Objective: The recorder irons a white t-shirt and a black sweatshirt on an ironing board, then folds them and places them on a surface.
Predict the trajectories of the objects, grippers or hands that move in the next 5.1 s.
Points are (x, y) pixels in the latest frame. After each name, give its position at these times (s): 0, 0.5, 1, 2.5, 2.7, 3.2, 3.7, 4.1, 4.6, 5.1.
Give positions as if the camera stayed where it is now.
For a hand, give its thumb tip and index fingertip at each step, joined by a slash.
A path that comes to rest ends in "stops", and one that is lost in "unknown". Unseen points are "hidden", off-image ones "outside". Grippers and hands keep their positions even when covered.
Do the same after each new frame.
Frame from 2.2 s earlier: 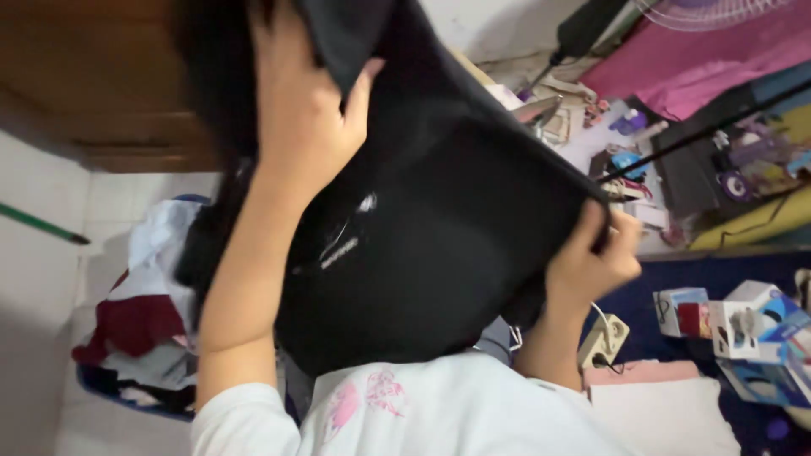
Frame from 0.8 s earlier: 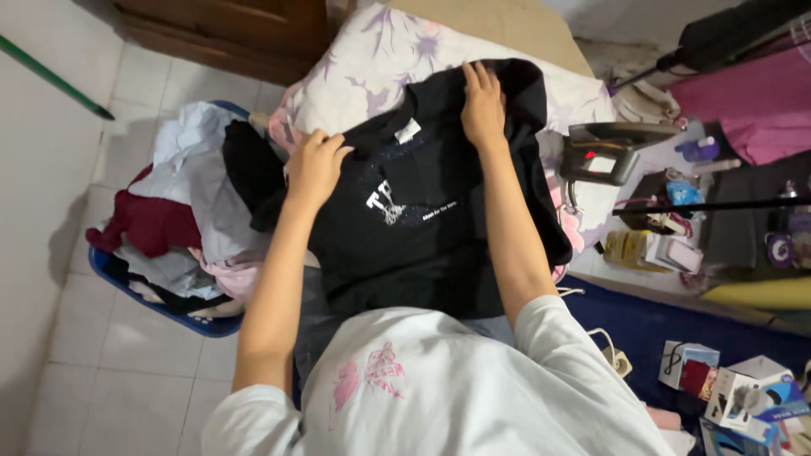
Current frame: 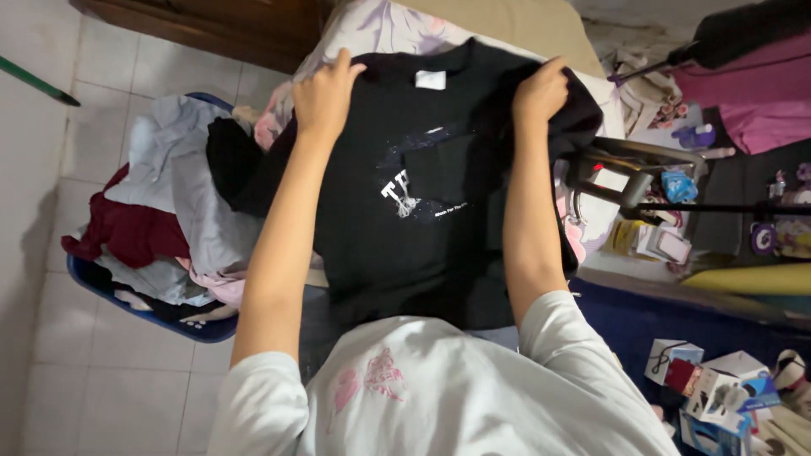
black printed sweatshirt: (424, 184) (422, 183) (444, 177) (428, 172) (446, 174) (429, 183) (452, 192) (452, 192) (440, 202) (443, 196)
grey clothes iron: (623, 170) (623, 170) (623, 170) outside (777, 283) (730, 260) (541, 212) (540, 181) (521, 142) (527, 111)
left hand: (364, 68)/(343, 60) (305, 116)/(275, 104) (462, 231)/(466, 200) (575, 271)/(592, 250) (576, 297)/(583, 249) (572, 317)/(588, 281) (422, 274)/(418, 251) (443, 228)/(439, 210) (471, 77)/(457, 56) (464, 42)/(456, 37)
right hand: (553, 67)/(564, 67) (517, 205)/(520, 195) (568, 247)/(567, 246) (736, 322)/(765, 322) (711, 305)/(737, 302) (678, 288)/(703, 281) (554, 194)/(576, 201) (544, 161)/(568, 181) (513, 132)/(540, 147) (529, 90)/(553, 112)

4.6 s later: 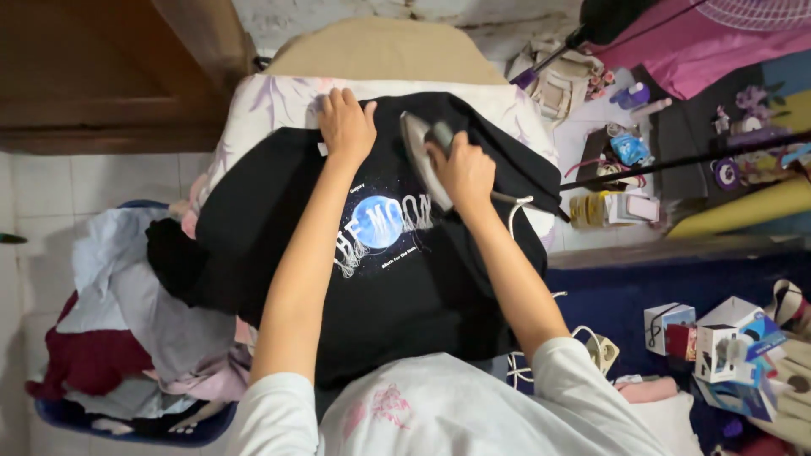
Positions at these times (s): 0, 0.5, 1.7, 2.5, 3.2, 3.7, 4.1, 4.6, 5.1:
black printed sweatshirt: (380, 233) (382, 227) (381, 224) (358, 234) (362, 231) (361, 230) (364, 233) (354, 233) (354, 221)
grey clothes iron: (431, 157) (429, 130) (374, 138) (348, 213) (264, 192) (252, 197) (355, 167) (334, 169) (337, 249)
left hand: (372, 108)/(351, 93) (355, 78)/(345, 76) (267, 134)/(243, 140) (216, 183)/(204, 192) (203, 211)/(198, 213) (187, 207)/(189, 212) (188, 208)/(189, 213) (197, 246)/(165, 241) (260, 295)/(265, 305)
right hand: (424, 149)/(455, 155) (425, 106)/(455, 119) (362, 123)/(400, 125) (338, 211)/(376, 202) (247, 188)/(288, 175) (234, 189)/(269, 167) (334, 158)/(376, 158) (313, 160)/(352, 150) (326, 251)/(362, 240)

